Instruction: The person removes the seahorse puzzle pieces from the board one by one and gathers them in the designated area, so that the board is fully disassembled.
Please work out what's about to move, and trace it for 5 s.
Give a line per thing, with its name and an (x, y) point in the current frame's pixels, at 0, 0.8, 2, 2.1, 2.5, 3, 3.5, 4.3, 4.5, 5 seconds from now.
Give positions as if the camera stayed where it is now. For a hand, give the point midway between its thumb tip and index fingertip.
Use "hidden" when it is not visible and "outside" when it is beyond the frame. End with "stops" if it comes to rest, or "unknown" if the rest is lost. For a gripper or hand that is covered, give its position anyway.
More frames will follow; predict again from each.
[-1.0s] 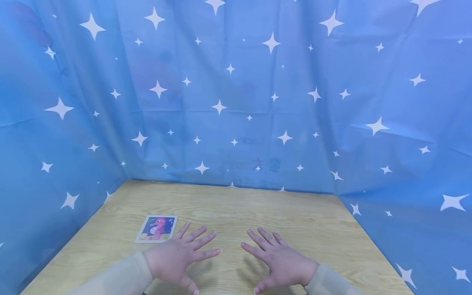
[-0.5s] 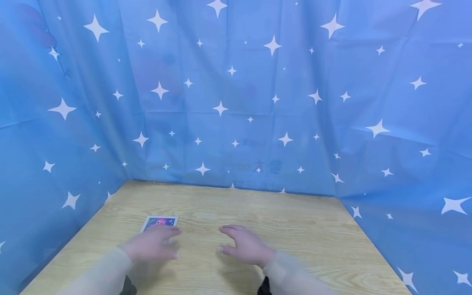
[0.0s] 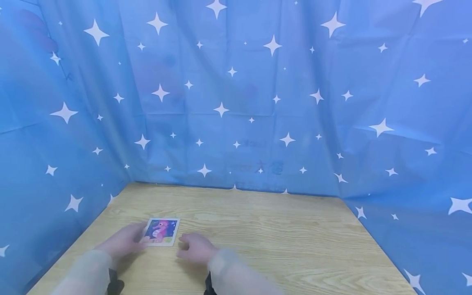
seahorse puzzle board: (160, 232) (161, 232) (206, 241) (211, 241) (227, 245) (236, 247) stops
blue-green puzzle piece: (155, 223) (156, 223) (199, 231) (203, 232) (217, 235) (226, 237) stops
pink seahorse head puzzle piece: (164, 224) (164, 224) (207, 231) (212, 232) (227, 235) (236, 238) (235, 238) (235, 238) (235, 238) hidden
dark blue starry puzzle piece: (173, 225) (173, 224) (217, 232) (221, 232) (236, 236) (245, 238) (245, 238) (245, 238) hidden hidden
left hand: (153, 236) (150, 237) (196, 250) (201, 251) (216, 253) (226, 255) (226, 253) (238, 268) stops
right hand: (184, 247) (175, 251) (227, 259) (232, 260) (248, 263) (257, 266) (257, 266) (258, 258) (243, 238) (232, 234)

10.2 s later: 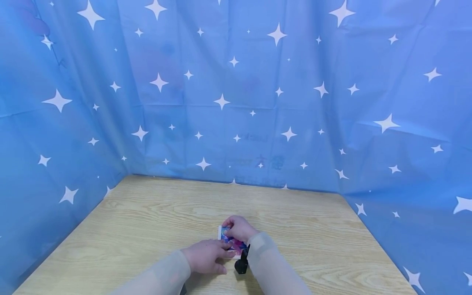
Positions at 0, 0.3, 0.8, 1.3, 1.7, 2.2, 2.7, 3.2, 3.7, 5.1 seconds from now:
blue-green puzzle piece: (225, 230) (226, 230) (225, 230) (225, 230) (225, 231) (225, 230) (234, 226) (261, 226) (268, 228) hidden
right hand: (230, 232) (229, 231) (230, 230) (230, 229) (231, 228) (231, 227) (242, 223) (267, 222) (275, 225) (244, 225)

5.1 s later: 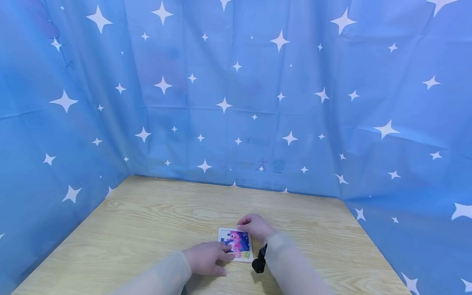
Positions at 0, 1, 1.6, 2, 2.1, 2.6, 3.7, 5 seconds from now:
left hand: (237, 266) (241, 264) (246, 265) stops
right hand: (244, 227) (235, 237) (235, 237) (235, 237) (235, 237) (238, 235) (240, 233) (241, 229)

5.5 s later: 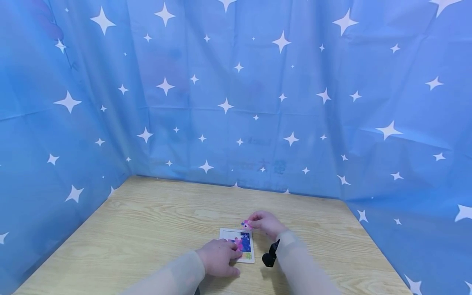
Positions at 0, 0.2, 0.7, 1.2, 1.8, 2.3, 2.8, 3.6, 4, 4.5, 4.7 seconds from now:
pink seahorse head puzzle piece: (246, 225) (258, 225) (281, 233) stops
right hand: (254, 223) (266, 224) (287, 231) (290, 232) (289, 231) (268, 225) (246, 236) stops

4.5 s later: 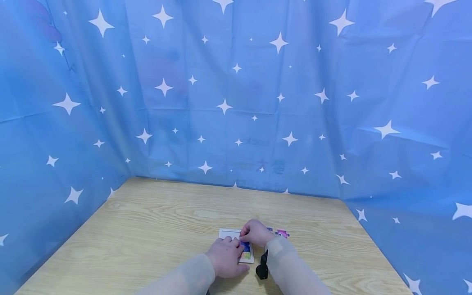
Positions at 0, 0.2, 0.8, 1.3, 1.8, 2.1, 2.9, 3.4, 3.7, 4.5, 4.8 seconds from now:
dark blue starry puzzle piece: hidden hidden (244, 235) (244, 234) (243, 234) (246, 233) (285, 228) (296, 236) stops
right hand: (247, 240) (247, 239) (248, 236) (250, 234) (249, 234) (253, 230) (293, 226) (304, 234) (305, 236) (301, 230) (279, 225)

